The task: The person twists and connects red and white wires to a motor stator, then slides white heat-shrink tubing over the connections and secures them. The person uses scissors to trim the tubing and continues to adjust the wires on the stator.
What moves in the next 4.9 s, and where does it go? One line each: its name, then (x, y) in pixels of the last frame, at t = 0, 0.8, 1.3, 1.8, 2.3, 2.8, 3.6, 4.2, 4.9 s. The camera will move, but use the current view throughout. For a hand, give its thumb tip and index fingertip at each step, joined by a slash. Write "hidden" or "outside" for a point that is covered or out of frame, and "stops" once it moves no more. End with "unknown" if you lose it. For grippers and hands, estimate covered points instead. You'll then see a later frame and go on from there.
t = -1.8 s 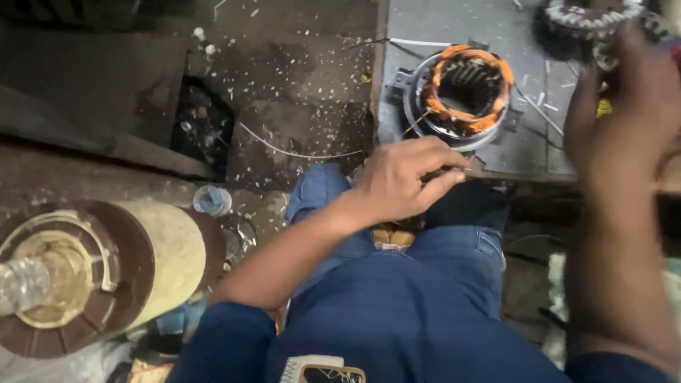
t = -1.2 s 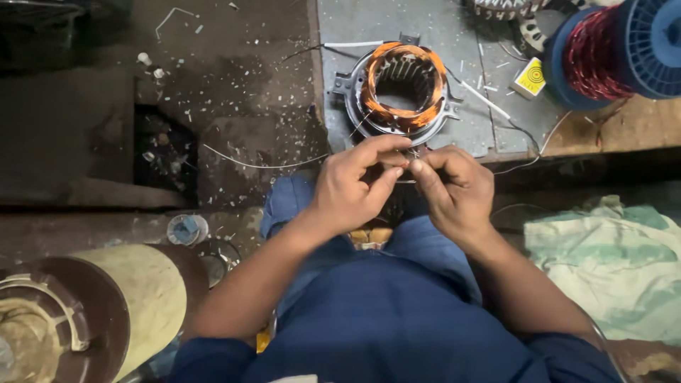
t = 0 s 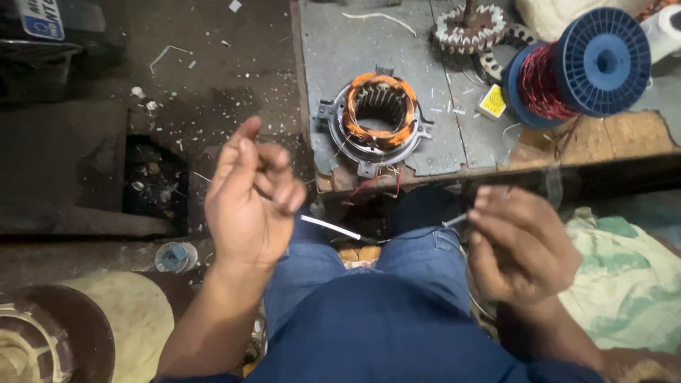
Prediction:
thin black wire with white sleeves: (356, 235) (396, 229) (403, 278) (408, 290) (388, 266) (365, 288) (376, 278) (365, 270) (413, 192)
left hand: (240, 141)/(265, 121) (437, 349)/(440, 341) outside/(386, 382) (325, 327)/(351, 302) (364, 329)/(379, 327) outside (335, 262)/(341, 258) (347, 234)/(343, 234) (408, 200)/(402, 189)
right hand: (479, 213)/(479, 209) (444, 311)/(451, 312) (495, 373)/(498, 380) outside (485, 275)/(475, 271) (477, 263)/(468, 258) (456, 270)/(445, 259) (418, 176)/(430, 167) (420, 211)/(429, 204)

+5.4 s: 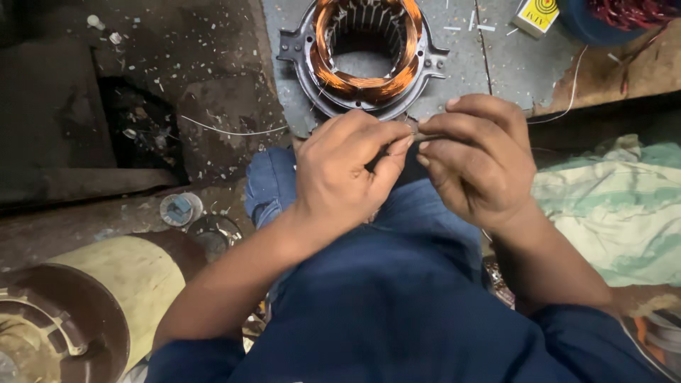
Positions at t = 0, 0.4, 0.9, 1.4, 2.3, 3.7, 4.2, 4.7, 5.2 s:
thin black wire with white sleeves: (415, 136) (421, 126) (401, 138) (403, 129) (407, 126) (409, 128) (405, 129) (404, 140) (404, 130)
left hand: (405, 142)/(405, 129) (404, 133)/(413, 117) (398, 137)/(402, 119) (396, 131)/(394, 118) (395, 136)/(396, 121) (400, 136)/(403, 123) (395, 134)/(397, 122) stops
right hand: (419, 151)/(433, 142) (438, 103)/(441, 97) (408, 140)/(418, 135) (405, 138)/(410, 129) (410, 124)/(416, 125) (416, 127)/(426, 125) (410, 128)/(416, 122) (401, 156)/(410, 150) (401, 139)/(414, 135)

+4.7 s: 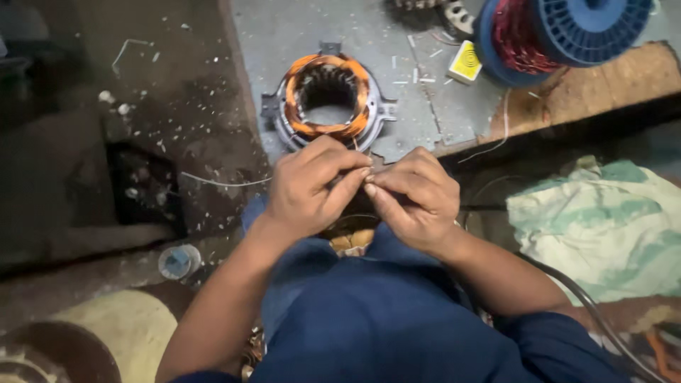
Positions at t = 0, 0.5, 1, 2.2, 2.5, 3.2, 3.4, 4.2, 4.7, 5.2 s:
thin black wire with white sleeves: (369, 173) (368, 166) (365, 171) (357, 169) (357, 166) (317, 213) (335, 217) (356, 181) (362, 186) (361, 185)
left hand: (363, 170)/(362, 158) (362, 167)/(359, 157) (360, 167)/(357, 160) (346, 173)/(345, 139) (347, 170)/(347, 157) (366, 243)/(362, 228) (309, 264)/(297, 191) (339, 190)/(346, 162) (349, 187)/(345, 178) (350, 188)/(350, 173)
right hand: (369, 187)/(376, 182) (368, 173)/(378, 169) (369, 174)/(373, 171) (366, 178)/(368, 139) (364, 160)/(371, 161) (343, 172)/(342, 163) (369, 160)/(359, 153) (379, 187)/(379, 175) (375, 194)/(382, 183) (373, 196)/(374, 189)

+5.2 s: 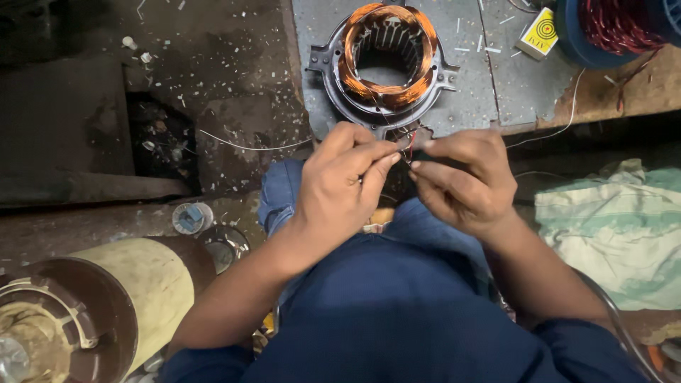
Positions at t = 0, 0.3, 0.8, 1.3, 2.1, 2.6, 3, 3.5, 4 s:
thin black wire with white sleeves: (405, 157) (406, 152) (405, 133) (380, 168) (381, 166) (378, 171) stops
left hand: (393, 159)/(396, 143) (397, 157)/(397, 142) (392, 148)/(398, 129) (386, 146)/(391, 130) (384, 143)/(381, 133) (384, 152)/(388, 140) (382, 148)/(381, 139) stops
right hand: (414, 170)/(419, 163) (411, 153)/(417, 148) (412, 125)/(417, 117) (393, 154)/(404, 143) (397, 135)/(409, 121) (403, 143)/(413, 131) (393, 154)/(403, 141) (393, 147)/(406, 138) (391, 147)/(404, 141)

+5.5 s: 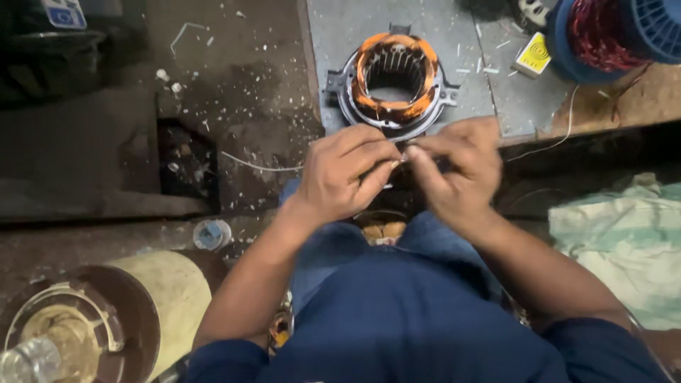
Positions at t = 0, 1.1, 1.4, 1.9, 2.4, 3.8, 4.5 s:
thin black wire with white sleeves: (389, 183) (391, 185) (384, 187) (387, 184) (390, 184) (388, 169) (426, 171)
right hand: (405, 161)/(409, 157) (402, 182)/(411, 176) (400, 171)/(409, 164) (399, 171)/(409, 163) (399, 170)/(408, 164) (392, 178)/(399, 173) (508, 99)/(518, 96)

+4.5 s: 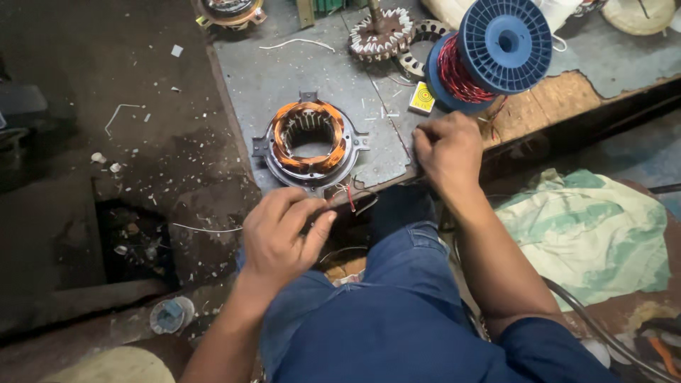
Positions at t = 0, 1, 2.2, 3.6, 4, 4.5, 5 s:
thin black wire with white sleeves: (356, 210) (320, 225) (328, 228) (335, 232) (331, 227) (363, 207) (349, 219)
left hand: (331, 214)/(319, 204) (290, 206)/(284, 198) (306, 240)/(307, 227) (323, 234)/(318, 226) (308, 243)/(302, 238) (354, 227)/(350, 215) (332, 216)/(333, 213)
right hand: (417, 133)/(424, 129) (397, 236)/(405, 232) (410, 139)/(416, 135) (356, 242)/(348, 244) (404, 78)/(420, 56) (373, 208)/(382, 204) (367, 230)/(368, 223)

